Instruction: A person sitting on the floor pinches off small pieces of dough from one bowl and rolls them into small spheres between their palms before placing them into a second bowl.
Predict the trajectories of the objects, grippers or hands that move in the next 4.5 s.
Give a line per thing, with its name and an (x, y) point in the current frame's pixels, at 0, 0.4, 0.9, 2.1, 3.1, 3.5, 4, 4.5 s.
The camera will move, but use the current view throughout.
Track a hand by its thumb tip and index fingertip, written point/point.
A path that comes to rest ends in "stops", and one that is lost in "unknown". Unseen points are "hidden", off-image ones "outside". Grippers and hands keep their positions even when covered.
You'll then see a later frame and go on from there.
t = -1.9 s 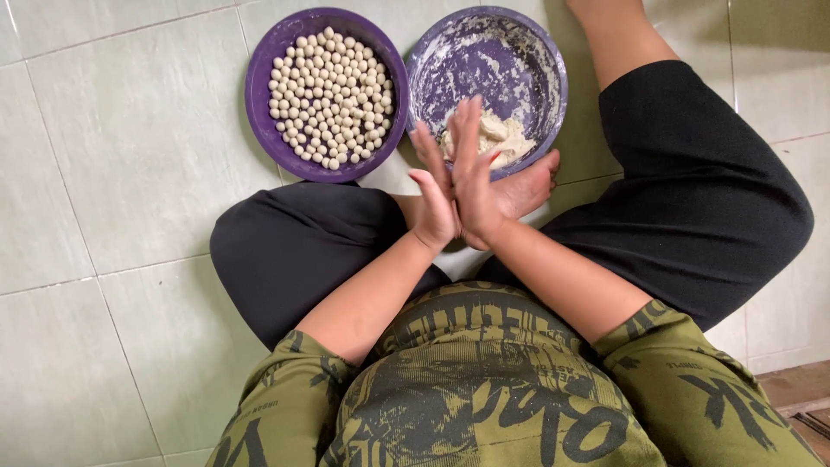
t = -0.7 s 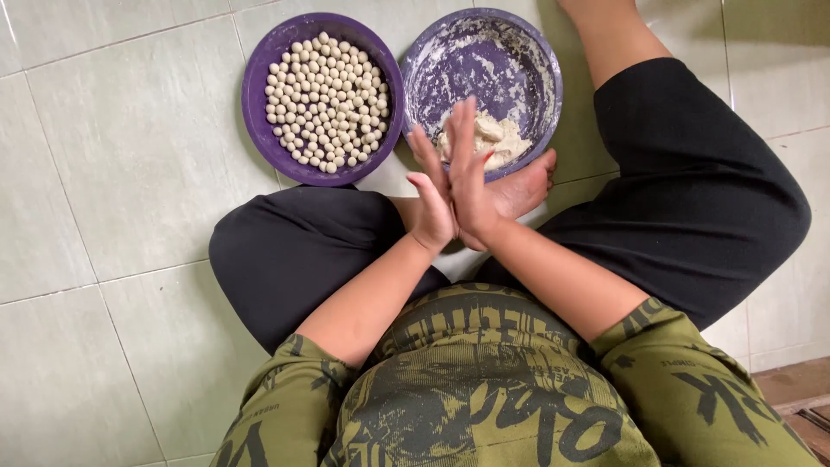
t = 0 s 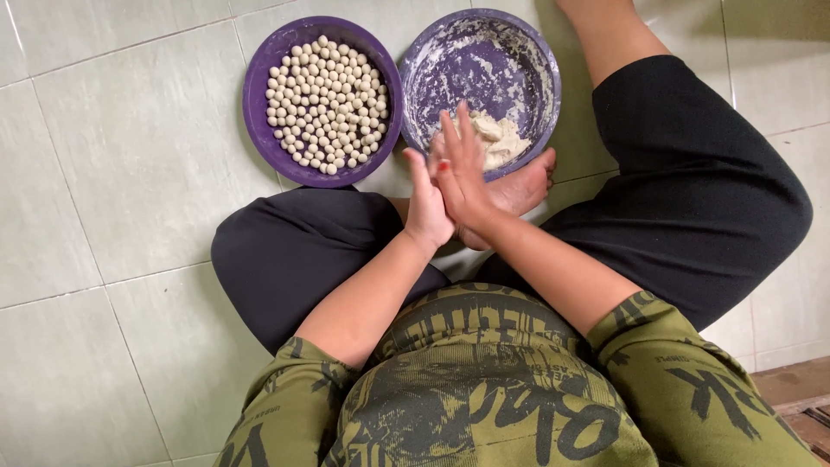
left hand: (400, 156)/(425, 132) (326, 118)/(350, 120) (341, 117)/(351, 118) (441, 160)/(437, 152) (429, 148)/(435, 146) (403, 138)/(440, 136) (397, 154)/(435, 127) (407, 162)/(428, 121)
right hand: (422, 161)/(428, 116) (470, 150)/(474, 117) (470, 150)/(471, 132) (451, 170)/(448, 157) (443, 160)/(443, 157) (437, 162)/(428, 157) (473, 142)/(452, 105) (472, 174)/(449, 125)

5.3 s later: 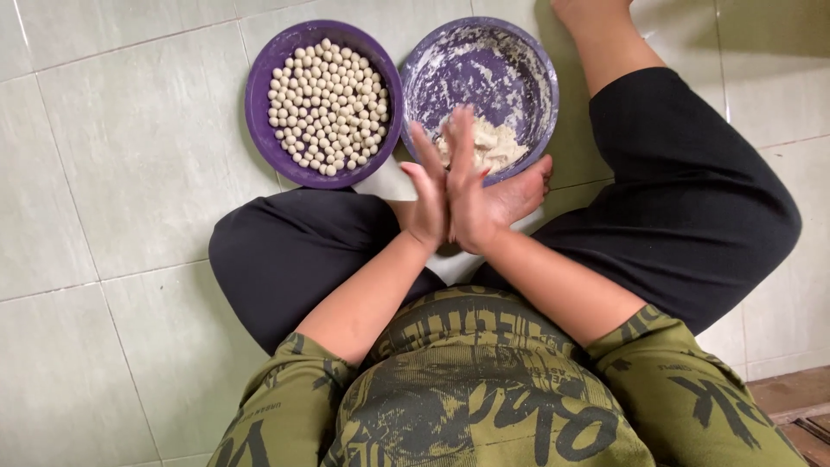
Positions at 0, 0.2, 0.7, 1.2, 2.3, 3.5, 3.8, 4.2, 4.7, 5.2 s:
small dough piece: hidden hidden hidden hidden hidden (447, 157) (457, 153) (462, 166) (421, 148) (435, 144)
left hand: (405, 163)/(416, 123) (400, 168)/(417, 121) (421, 167)/(435, 129) (415, 159)/(427, 127) (319, 144)/(322, 131) (435, 162)/(426, 143) (454, 161)/(446, 143) (451, 170)/(449, 161) (420, 150)/(415, 143) (432, 142)/(429, 139)
right hand: (498, 147)/(486, 101) (502, 145)/(493, 99) (498, 147)/(494, 98) (494, 145)/(489, 99) (480, 158)/(483, 128) (456, 170)/(457, 145) (459, 167)/(459, 136) (459, 178)/(455, 162) (484, 132)/(483, 114) (446, 149)/(445, 125)

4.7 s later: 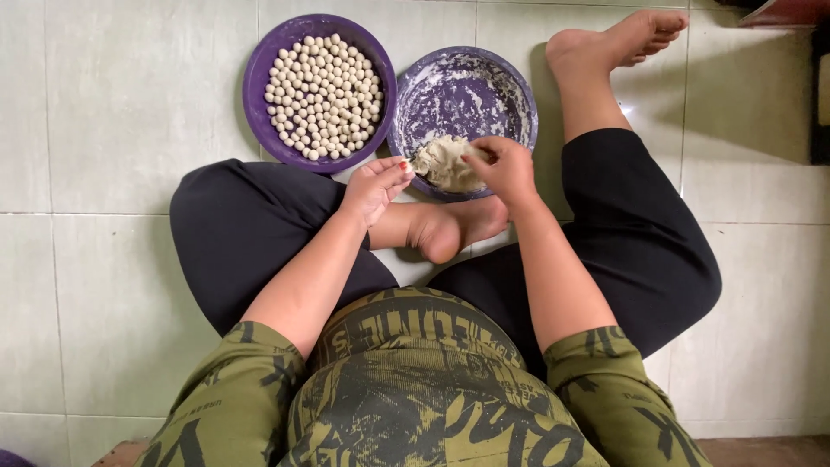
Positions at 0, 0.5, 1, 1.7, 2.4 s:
left hand: (406, 169)/(402, 161) (420, 164)/(417, 161) (419, 125)/(449, 126) (432, 132)/(448, 118) (403, 131)/(422, 106)
right hand: (469, 165)/(471, 148) (433, 174)/(436, 151) (426, 170)/(426, 164) (481, 154)/(449, 95) (498, 138)/(473, 90)

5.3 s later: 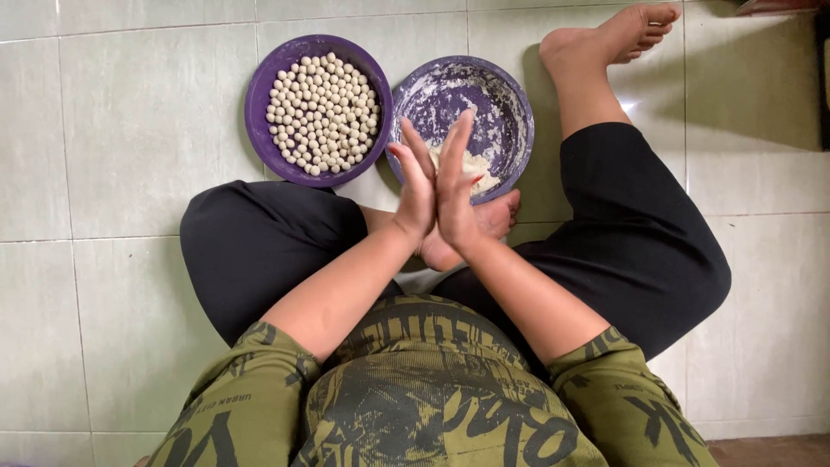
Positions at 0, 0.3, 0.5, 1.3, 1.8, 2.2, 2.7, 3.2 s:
left hand: (406, 147)/(416, 112) (412, 149)/(421, 122) (388, 146)/(400, 121) (391, 138)/(415, 129) (304, 105)/(321, 114) (316, 124)/(320, 133) (443, 191)/(441, 181) (405, 137)/(440, 128)
right hand: (478, 164)/(472, 114) (482, 154)/(474, 110) (469, 172)/(459, 120) (419, 162)/(423, 118) (461, 179)/(466, 153) (472, 175)/(469, 159) (447, 198)/(444, 181) (431, 170)/(422, 154)

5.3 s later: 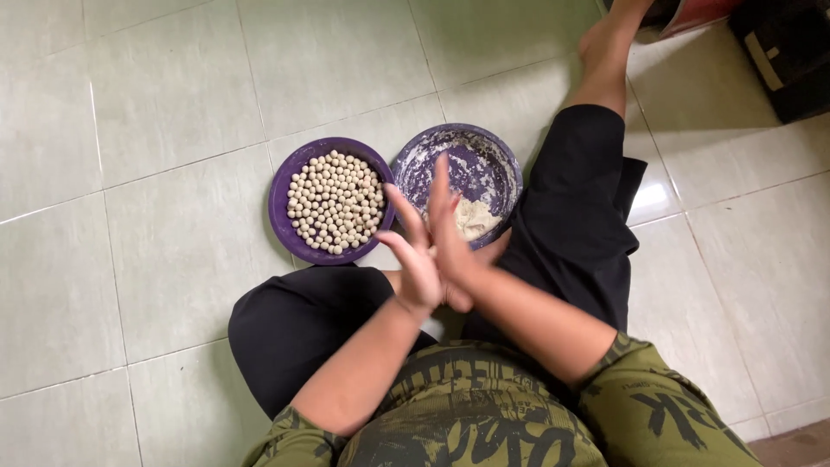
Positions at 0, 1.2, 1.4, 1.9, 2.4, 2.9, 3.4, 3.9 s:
rolled dough strip: hidden (415, 253) (410, 246) (417, 236) (421, 245) (426, 245) (433, 245) (440, 246)
left hand: (376, 227)/(386, 183) (391, 205)/(428, 193) (387, 206)/(437, 194) (398, 227)/(414, 223) (416, 246)/(414, 240) (424, 255)/(419, 250) (409, 243)/(405, 237) (411, 235)/(413, 238)
right hand: (439, 200)/(434, 156) (427, 201)/(417, 172) (408, 196)/(430, 164) (412, 254)/(416, 228) (426, 246)/(425, 240) (425, 263)/(425, 251) (454, 220)/(454, 216) (420, 246)/(414, 238)

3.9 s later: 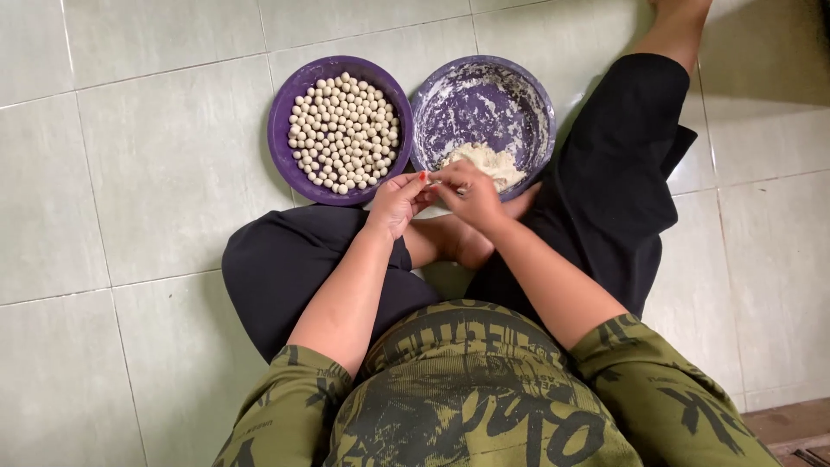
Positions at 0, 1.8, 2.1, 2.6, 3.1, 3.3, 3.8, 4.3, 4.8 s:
rolled dough strip: (459, 191) (496, 198) stops
left hand: (426, 174)/(427, 178) (396, 174)/(406, 144) (417, 181)/(422, 138) (398, 176)/(402, 142) (398, 179)/(409, 140) (420, 181)/(426, 141) (420, 178)/(424, 140) (421, 178)/(419, 143) (403, 180)/(419, 137)
right hand: (436, 189)/(430, 179) (453, 191)/(445, 146) (476, 190)/(466, 146) (470, 196)/(459, 149) (471, 177)/(459, 131) (479, 172)/(466, 126) (479, 179)/(463, 131) unknown

